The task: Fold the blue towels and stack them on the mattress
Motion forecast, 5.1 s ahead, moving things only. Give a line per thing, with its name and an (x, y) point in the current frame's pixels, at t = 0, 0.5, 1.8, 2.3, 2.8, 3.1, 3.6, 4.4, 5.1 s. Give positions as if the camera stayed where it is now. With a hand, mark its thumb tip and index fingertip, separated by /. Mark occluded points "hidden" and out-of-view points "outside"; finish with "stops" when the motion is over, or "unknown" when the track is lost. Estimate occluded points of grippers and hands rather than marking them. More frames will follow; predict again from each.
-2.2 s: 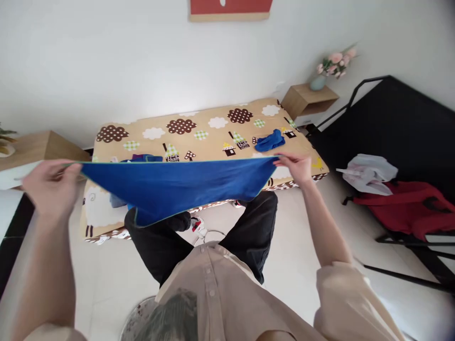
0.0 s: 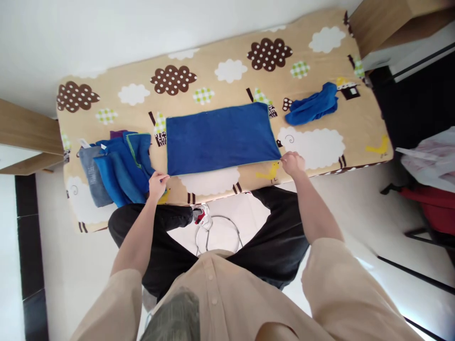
blue towel with green trim: (220, 138) (221, 149) (216, 151) (216, 152) (222, 151) (226, 150) (227, 149) (230, 150) (231, 149)
left hand: (167, 176)/(169, 176) (168, 190)/(170, 194) (199, 181)/(195, 170) (199, 182)/(195, 170) (198, 182)/(195, 170) (197, 181)/(194, 170) (234, 168)/(236, 158) (177, 171)/(171, 163) (206, 139)/(203, 132)
right hand: (283, 159)/(280, 161) (285, 170)/(282, 172) (219, 168)/(218, 159) (274, 160)/(277, 152) (230, 174)/(233, 166) stops

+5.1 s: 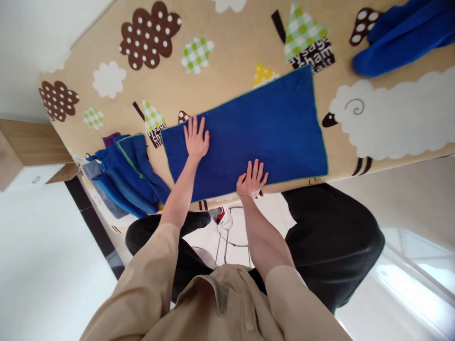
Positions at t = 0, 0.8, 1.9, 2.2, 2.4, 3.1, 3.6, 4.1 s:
blue towel with green trim: (245, 138) (245, 139) (224, 151) (221, 153) (222, 152) (224, 152) (224, 151) (228, 146)
left hand: (209, 131)/(204, 118) (179, 147)/(172, 136) (202, 173)/(197, 159) stops
right hand: (245, 175)/(249, 161) (244, 176)/(249, 161) (225, 154)/(223, 141) (258, 104)/(262, 87) (282, 81)/(287, 63) (299, 118)/(306, 99) (260, 145)/(269, 127) (221, 174)/(224, 160)

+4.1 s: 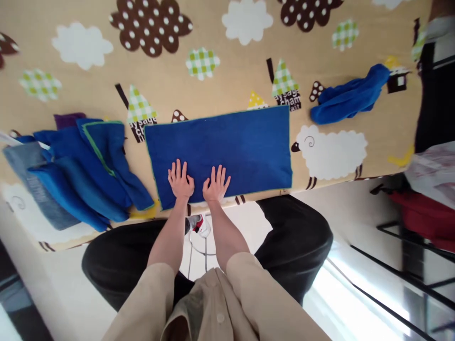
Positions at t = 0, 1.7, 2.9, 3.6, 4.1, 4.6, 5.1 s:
right hand: (210, 179)/(214, 167) (208, 180)/(212, 167) (225, 213)/(228, 205) (230, 193)/(228, 194) (229, 195)/(227, 193) (230, 196)/(229, 195) (232, 201)/(232, 200)

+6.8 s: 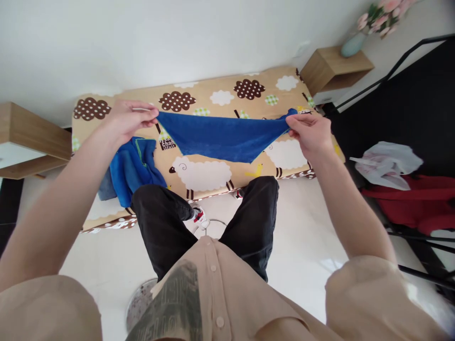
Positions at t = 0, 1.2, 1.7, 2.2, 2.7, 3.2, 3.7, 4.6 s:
blue towel with green trim: (222, 135) (211, 151) (211, 154) (211, 166) stops
right hand: (285, 113)/(288, 120) (239, 164)/(240, 164) (241, 173)/(244, 171) (242, 185)/(247, 183) (237, 173)/(243, 173) (231, 146)/(234, 150) (234, 143)/(236, 148) (243, 184)/(245, 182)

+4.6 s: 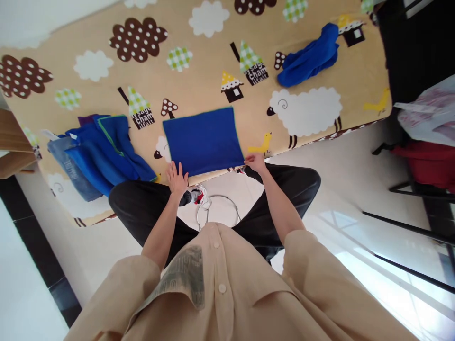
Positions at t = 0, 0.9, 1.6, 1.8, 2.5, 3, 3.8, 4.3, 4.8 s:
blue towel with green trim: (203, 141) (203, 140) (203, 141) (203, 139) (203, 140) (203, 139) (202, 143) (202, 147) (201, 151)
left hand: (187, 173)/(181, 162) (201, 173)/(200, 174) (184, 167)/(183, 167) (194, 157)/(193, 149) (190, 158)/(187, 148) (190, 157)/(186, 147) (177, 173)/(172, 169) unknown
right hand: (244, 161)/(246, 159) (209, 171)/(211, 170) (227, 173)/(233, 179) (211, 158)/(212, 159) (233, 149)/(236, 138) (233, 149)/(236, 138) (239, 149)/(243, 145) unknown

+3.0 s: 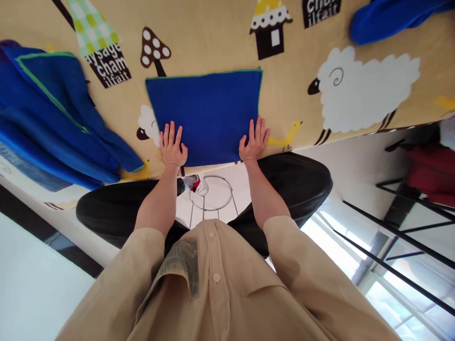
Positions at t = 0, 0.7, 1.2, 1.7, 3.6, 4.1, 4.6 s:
blue towel with green trim: (206, 117) (205, 125) (205, 132) (204, 140) (205, 126) stops
left hand: (187, 142)/(181, 126) (169, 162)/(162, 154) unknown
right hand: (244, 136)/(251, 120) (253, 140)/(259, 133) unknown

